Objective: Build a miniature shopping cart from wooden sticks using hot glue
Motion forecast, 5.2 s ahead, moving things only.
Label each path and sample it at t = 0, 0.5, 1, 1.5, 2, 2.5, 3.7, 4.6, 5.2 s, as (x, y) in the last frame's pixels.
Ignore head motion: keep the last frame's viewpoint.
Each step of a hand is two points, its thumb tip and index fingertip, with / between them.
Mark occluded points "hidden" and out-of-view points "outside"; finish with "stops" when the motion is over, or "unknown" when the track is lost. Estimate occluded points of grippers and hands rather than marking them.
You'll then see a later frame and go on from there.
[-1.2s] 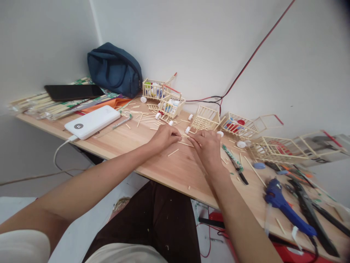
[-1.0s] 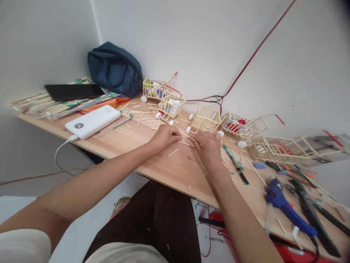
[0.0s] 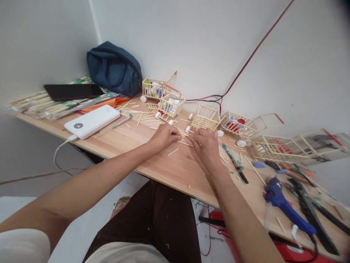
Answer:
left hand: (180, 138)/(180, 140) (180, 138)/(181, 140) (180, 138)/(181, 141) (179, 139)/(180, 140) (179, 138)/(180, 140) (179, 138)/(180, 140) (179, 139)/(181, 140) (179, 130)/(184, 128) (184, 135)/(186, 134)

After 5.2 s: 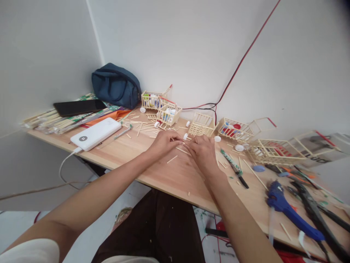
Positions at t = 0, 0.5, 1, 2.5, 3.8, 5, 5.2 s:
left hand: (182, 142)/(184, 142) (181, 144)/(183, 136) (179, 146)/(179, 147) stops

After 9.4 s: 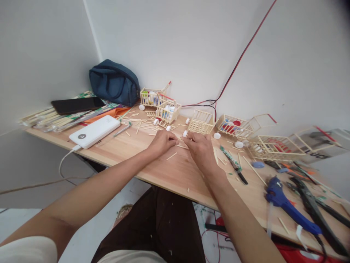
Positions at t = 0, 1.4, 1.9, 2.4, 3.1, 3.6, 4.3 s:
left hand: (177, 142)/(178, 145) (178, 142)/(177, 145) (178, 142)/(177, 145) (177, 143)/(177, 145) (176, 144)/(179, 141) (180, 139)/(181, 137) (182, 140)/(182, 140)

